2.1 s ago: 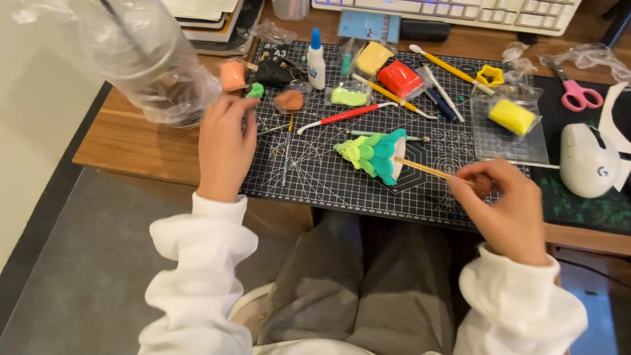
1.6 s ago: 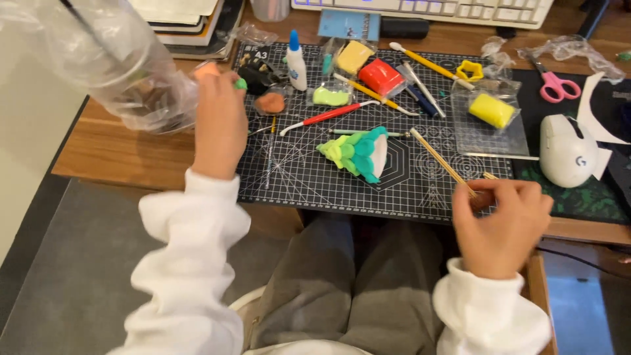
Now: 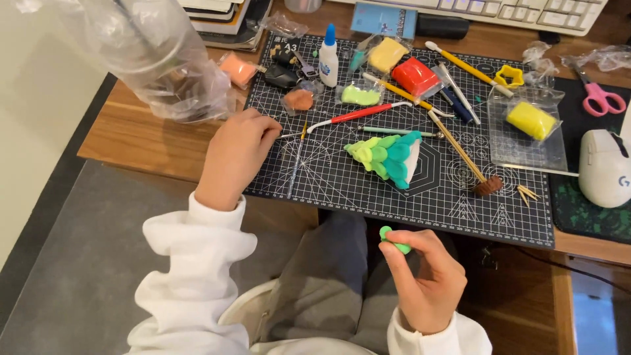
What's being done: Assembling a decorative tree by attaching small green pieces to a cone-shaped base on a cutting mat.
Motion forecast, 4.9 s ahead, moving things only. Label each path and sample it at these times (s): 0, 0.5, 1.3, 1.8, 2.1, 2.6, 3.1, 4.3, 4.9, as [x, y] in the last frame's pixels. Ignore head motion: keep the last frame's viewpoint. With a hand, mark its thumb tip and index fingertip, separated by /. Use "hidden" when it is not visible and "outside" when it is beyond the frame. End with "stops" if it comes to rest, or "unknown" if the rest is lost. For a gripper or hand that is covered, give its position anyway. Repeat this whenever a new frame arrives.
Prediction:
green clay lump: [394, 240] [339, 239] [276, 171] [333, 216] [426, 235] [512, 246] [449, 239] [438, 237] [441, 268]
bright yellow clay packet: [530, 119] [530, 119] [530, 119] [530, 119] [530, 119] [530, 119] [544, 131] [575, 140] [575, 140]
left hand: [275, 130]/[277, 132] [279, 126]/[272, 126] [309, 57]/[307, 58] [293, 16]/[302, 14] outside [453, 243]/[444, 269] [442, 223]/[459, 234] [436, 217]/[455, 218] [447, 242]/[463, 255]
right hand: [385, 245]/[390, 236] [331, 248]/[333, 240] [271, 174]/[267, 170] [327, 223]/[324, 217] [423, 245]/[429, 213] [520, 258]/[519, 243] [535, 133]/[539, 141] [460, 126]/[466, 126] [464, 252]/[462, 244]

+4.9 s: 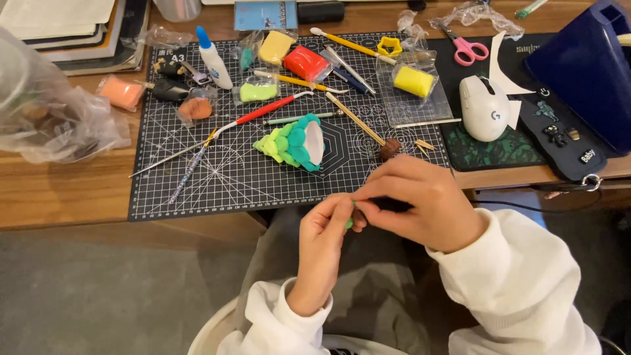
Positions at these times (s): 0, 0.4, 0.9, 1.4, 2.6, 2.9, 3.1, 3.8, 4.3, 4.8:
green clay lump: [349, 224] [323, 221] [323, 208] [328, 204] [312, 203] [325, 208] [331, 208] [328, 210] [332, 215] [328, 222]
small green clay piece: hidden hidden hidden [356, 199] [359, 210] [356, 213] [363, 220] [363, 213] [353, 217] [363, 221]
left hand: [348, 199]/[367, 207] [347, 205]/[357, 215] [329, 220]/[332, 203] [339, 212]/[327, 191] [311, 209]/[313, 196] [326, 211]/[328, 196] [329, 213]/[329, 197] [333, 217]/[327, 203] [340, 219]/[339, 205] [340, 222]/[337, 210]
right hand: [362, 203]/[357, 197] [356, 217]/[349, 206] [375, 180]/[368, 183] [361, 203]/[347, 187] [356, 215]/[348, 206] [356, 219]/[348, 208] [359, 238]/[358, 215] [361, 223]/[351, 196] [353, 225]/[350, 213] [352, 221]/[353, 218]

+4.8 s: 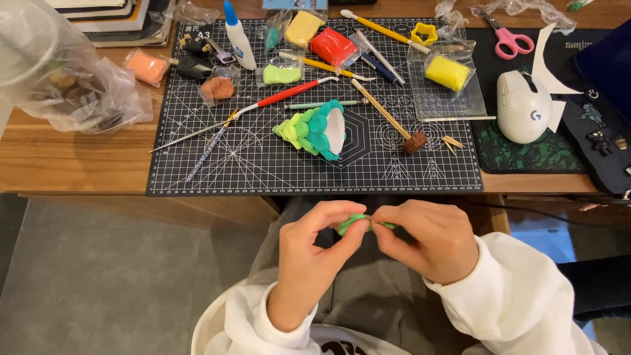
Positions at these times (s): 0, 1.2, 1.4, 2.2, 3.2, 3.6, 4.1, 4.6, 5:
green clay cone tree: [314, 130] [314, 130] [314, 130] [314, 130] [312, 137] [310, 130] [316, 137] [348, 149] [371, 166]
green clay lump: [351, 223] [248, 129] stops
small green clay piece: [387, 225] [333, 242] [323, 245] [339, 232] hidden hidden [275, 138] [290, 142] [311, 153]
left hand: [363, 224]/[362, 211] [297, 235]/[304, 208] [299, 244]/[300, 226] [325, 236]/[348, 216] [242, 144]/[251, 126] [234, 146]/[249, 124] [250, 145]/[260, 120] [249, 148]/[265, 123] [287, 188]/[293, 154]
right hand: [376, 223]/[377, 221] [311, 227]/[299, 219] [325, 235]/[318, 204] [341, 241]/[364, 208] [339, 138]/[326, 146] [336, 137]/[322, 114] [333, 135]/[318, 136] [371, 152]/[357, 152] [391, 167]/[389, 173]

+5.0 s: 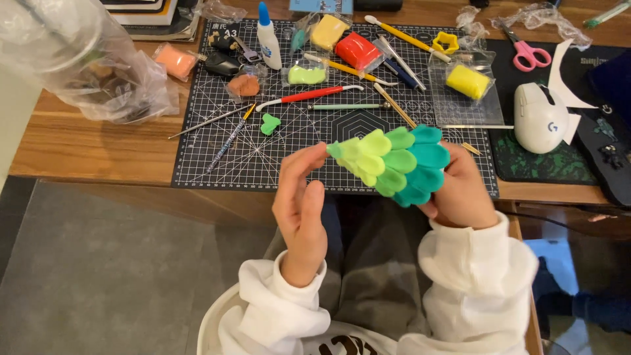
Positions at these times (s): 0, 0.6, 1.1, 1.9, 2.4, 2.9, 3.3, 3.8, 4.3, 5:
green clay cone tree: [392, 165] [411, 194] [432, 223] [438, 270] [448, 273] [454, 242] [451, 224] [439, 215] [348, 175] [365, 148]
small green clay piece: [333, 150] hidden hidden hidden hidden [399, 234] [388, 237] [370, 228] [315, 122] hidden
left hand: [317, 181]/[323, 149] [356, 203]/[369, 185] [382, 226]/[387, 224] [395, 243]/[400, 235] [395, 244]/[397, 240] [392, 236]/[397, 230] [374, 230]/[384, 223] [318, 230]/[320, 232] [316, 222]/[325, 169] [294, 131]/[319, 108]
right hand: [411, 167]/[410, 173] [420, 190]/[451, 213] [441, 229]/[476, 254] [442, 277]/[440, 267] [481, 302]/[490, 315] [466, 252]/[493, 277] [469, 220]/[448, 244] [470, 219]/[461, 230] [371, 200]/[351, 200] [410, 160]/[378, 173]

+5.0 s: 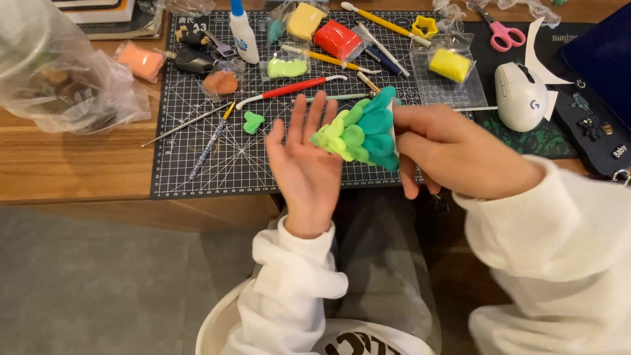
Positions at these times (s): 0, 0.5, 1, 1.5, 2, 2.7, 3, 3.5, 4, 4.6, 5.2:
green clay cone tree: [361, 131] [325, 138] [294, 157] [309, 188] [318, 197] [318, 196] [320, 197] [321, 196] [338, 198] [360, 162] [364, 171]
wooden stick trunk with brown clay base: [369, 83] [369, 83] [398, 108] [383, 201] [357, 193] [367, 195] [365, 197] [363, 198] [367, 200] hidden hidden
left hand: [280, 121]/[303, 97] [275, 132]/[306, 110] [247, 142]/[277, 126] [266, 153]/[289, 150] [271, 164]/[296, 155] [275, 163]/[295, 158] [276, 163]/[296, 158] [279, 162]/[299, 157] [294, 164]/[325, 162] [402, 153]/[413, 92] [442, 205]/[440, 147]
right hand: [403, 142]/[372, 158] [373, 151]/[333, 132] [395, 120]/[414, 101] [419, 216]/[413, 205] [378, 196]/[377, 207] [401, 196]/[387, 211] [390, 199]/[388, 218] [378, 196]/[406, 236] [391, 204]/[379, 206] [355, 203]/[357, 185] [361, 209]/[368, 169]

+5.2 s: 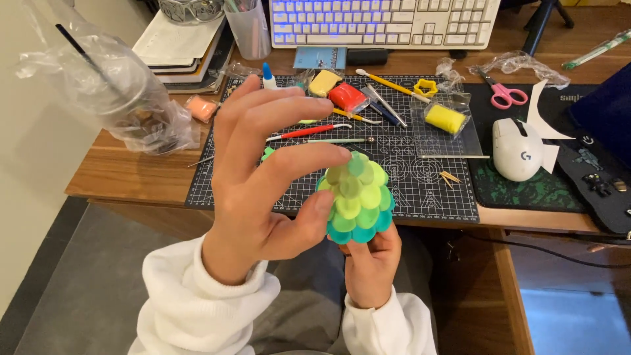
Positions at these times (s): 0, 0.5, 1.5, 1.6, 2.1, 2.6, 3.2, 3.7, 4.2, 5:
green clay cone tree: [356, 199] [353, 192] [371, 201] [368, 194] [369, 198] [368, 198] [377, 197] [379, 195] [366, 194] [378, 198]
small green clay piece: [356, 163] [354, 161] [357, 151] [357, 148] [360, 145] [363, 145] [364, 144] [368, 144] [370, 144] [373, 147]
left hand: [325, 187]/[342, 158] [326, 181]/[345, 154] [327, 193]/[346, 140] [329, 193]/[346, 138] [336, 191]/[349, 134] [338, 194]/[350, 133] [340, 202]/[349, 135] [344, 208]/[354, 134] [349, 210]/[360, 135] [351, 218]/[360, 138]
right hand: [349, 231]/[362, 199] [355, 224]/[360, 200] [356, 220]/[362, 205] [358, 220]/[365, 202] [358, 214]/[359, 197] [364, 205]/[368, 178] [360, 218]/[367, 199] [365, 219]/[370, 203] [365, 217]/[368, 202] [367, 214]/[380, 186]

